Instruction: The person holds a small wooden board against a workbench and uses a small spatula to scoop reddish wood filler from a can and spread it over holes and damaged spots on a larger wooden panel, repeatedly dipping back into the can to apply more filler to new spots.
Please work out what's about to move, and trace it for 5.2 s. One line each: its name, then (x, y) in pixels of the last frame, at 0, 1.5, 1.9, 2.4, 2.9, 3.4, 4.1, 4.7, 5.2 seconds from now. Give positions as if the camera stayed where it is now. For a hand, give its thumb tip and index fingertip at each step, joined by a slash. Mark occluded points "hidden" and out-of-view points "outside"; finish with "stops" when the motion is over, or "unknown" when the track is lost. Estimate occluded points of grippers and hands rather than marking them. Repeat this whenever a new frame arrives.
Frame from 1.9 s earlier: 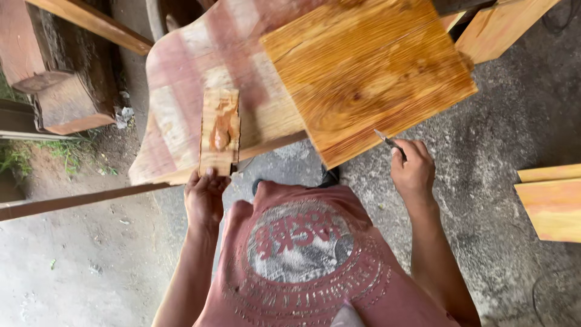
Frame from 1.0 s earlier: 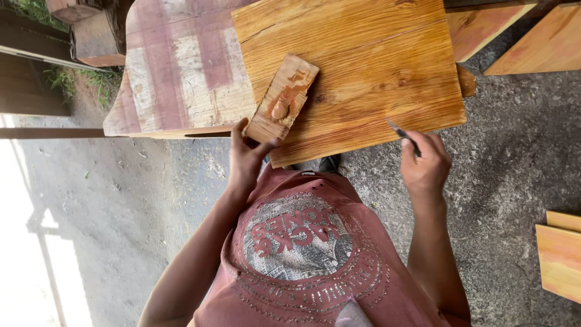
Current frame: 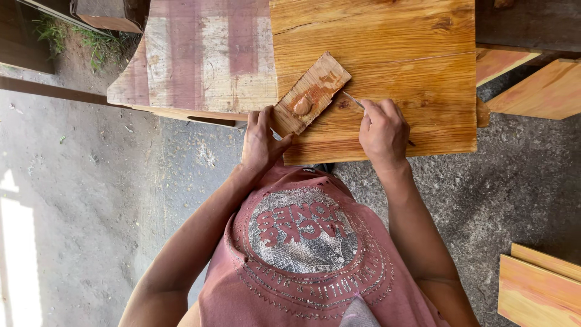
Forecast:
small wooden board smeared with filler: (310, 95) (287, 63) (287, 64) (288, 64) (287, 66) (288, 64) (288, 65) (292, 62) (290, 61)
small metal spatula: (362, 106) (372, 115) (364, 115) (362, 119) (361, 120) (365, 116) (362, 119) (363, 122) (437, 80)
left hand: (290, 137)/(270, 105) (279, 98)/(251, 69) (279, 97)/(252, 67) (279, 97)/(252, 68) (279, 99)/(252, 69) (280, 98)/(253, 68) (280, 98)/(254, 69) stops
right hand: (368, 113)/(365, 100) (373, 123)/(366, 111) (372, 121)/(364, 109) (371, 124)/(362, 115) (369, 126)/(360, 115) (367, 125)/(361, 116) (368, 126)/(362, 116) (369, 127)/(363, 118) (444, 91)/(438, 79)

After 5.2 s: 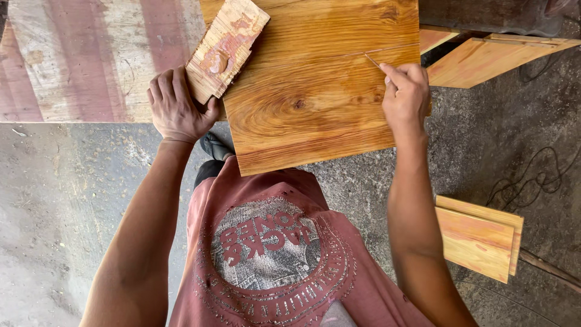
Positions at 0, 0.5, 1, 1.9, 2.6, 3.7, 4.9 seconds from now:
small wooden board smeared with filler: (227, 49) (226, 51) (224, 52) (219, 65) (254, 119) (233, 35) (234, 33)
small metal spatula: (381, 67) (395, 56) (382, 66) (331, 132) (280, 143) (404, 61) (388, 52)
left hand: (218, 96)/(182, 66) (216, 97)/(178, 66) (215, 98)/(177, 67) (209, 114)/(176, 85) (240, 165)/(213, 132) (252, 83)/(209, 74) (250, 75)/(209, 65)
right hand: (388, 78)/(383, 66) (397, 58)/(390, 55) (386, 75)/(381, 61) (335, 140)/(333, 130) (294, 152)/(280, 140) (413, 69)/(410, 58) (397, 56)/(388, 47)

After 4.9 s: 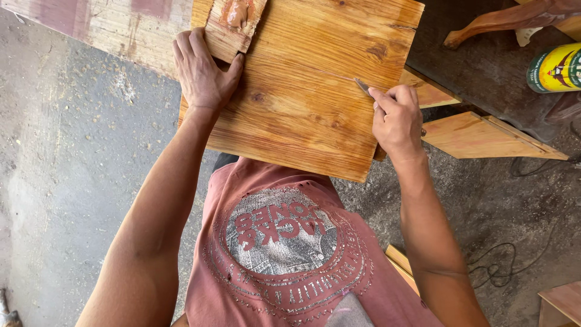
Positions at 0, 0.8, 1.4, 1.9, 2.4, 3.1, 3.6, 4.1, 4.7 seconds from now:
small wooden board smeared with filler: (236, 13) (238, 9) (235, 8) (133, 18) (113, 31) (120, 37) (119, 33) (102, 12) outside
small metal spatula: (371, 93) (370, 99) (381, 120) (319, 129) (165, 59) (178, 61) (185, 65) (244, 112) (391, 209)
left hand: (239, 59)/(200, 31) (239, 59)/(202, 32) (232, 54)/(197, 27) (157, 80)/(105, 44) (146, 88)/(121, 56) (149, 93)/(129, 58) (144, 90)/(129, 56) (133, 73)/(91, 35) (221, 129)/(195, 72)
right hand: (378, 100)/(373, 88) (383, 106)/(378, 95) (383, 125)/(382, 114) (323, 142)/(325, 130) (181, 77)/(168, 59) (196, 79)/(171, 57) (194, 75)/(187, 63) (247, 123)/(249, 117) (384, 220)/(390, 217)

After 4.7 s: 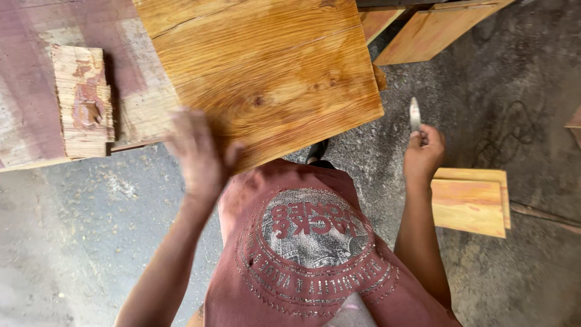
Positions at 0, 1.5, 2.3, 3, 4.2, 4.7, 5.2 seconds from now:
small metal spatula: (415, 120) (418, 109) (278, 127) (253, 121) (229, 98) (229, 120) (237, 114)
small yellow can of wood filler: hidden outside (233, 126) (233, 126) (163, 148) (169, 148) (181, 143)
round metal can lid: hidden outside (158, 136) (4, 87) stops
left hand: (244, 145)/(196, 112) outside (199, 138)/(138, 110) (102, 93)/outside (199, 157)/(146, 133) (203, 156)/(154, 128) (211, 155)/(172, 122)
right hand: (416, 132)/(420, 127) (423, 120)/(423, 114) (305, 135)/(291, 121) (262, 130)/(259, 115) (245, 109)/(231, 96) (245, 132)/(231, 118) (204, 151)/(202, 139)

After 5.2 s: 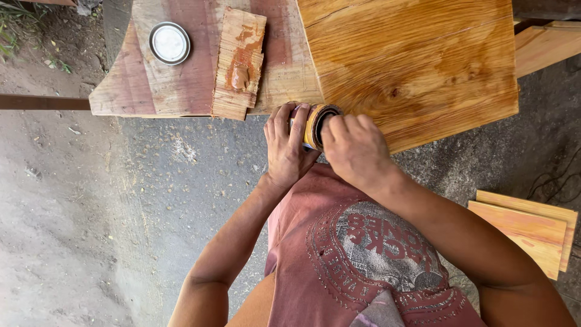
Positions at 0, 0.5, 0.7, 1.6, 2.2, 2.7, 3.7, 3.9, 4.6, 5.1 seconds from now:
small metal spatula: (366, 106) (373, 102) (363, 86) (346, 93) (382, 88) (411, 65) (433, 80) (435, 77) (380, 86) (424, 71)
small yellow can of wood filler: (318, 127) (302, 110) (302, 105) (300, 104) (297, 106) (296, 106) (295, 111) (299, 104) stops
left hand: (323, 143)/(304, 103) (317, 127)/(279, 92) (316, 124)/(282, 88) (313, 121)/(279, 88) (310, 123)/(274, 88) (311, 123)/(274, 89) (312, 129)/(272, 94) (314, 124)/(275, 89) stops
right hand: (331, 138)/(330, 126) (387, 112)/(385, 103) (376, 101)/(367, 86) (356, 106)/(352, 93) (388, 97)/(385, 82) (398, 88)/(399, 71) (441, 96)/(437, 81) (446, 93)/(439, 76) (399, 102)/(395, 81) (413, 93)/(413, 76)

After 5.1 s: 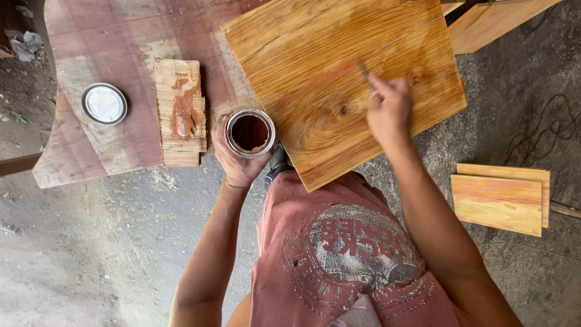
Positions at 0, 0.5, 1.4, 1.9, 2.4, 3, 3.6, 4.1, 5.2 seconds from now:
small metal spatula: (368, 76) (349, 82) (365, 63) (329, 105) (317, 170) (354, 131) (328, 131) (326, 125) (345, 121)
small yellow can of wood filler: (250, 133) (251, 129) (249, 123) (248, 124) (298, 164) (246, 135) (246, 130) stops
left hand: (272, 142)/(226, 118) (271, 137)/(225, 114) (267, 143)/(222, 111) (272, 144)/(220, 109) (301, 179)/(282, 146) (268, 147)/(222, 123) (268, 141)/(223, 117) stops
right hand: (362, 98)/(359, 82) (361, 99)/(356, 79) (377, 64)/(363, 59) (347, 110)/(338, 99) (331, 182)/(325, 165) (369, 144)/(361, 131) (344, 144)/(337, 131) (337, 140)/(330, 127) (350, 143)/(343, 130)

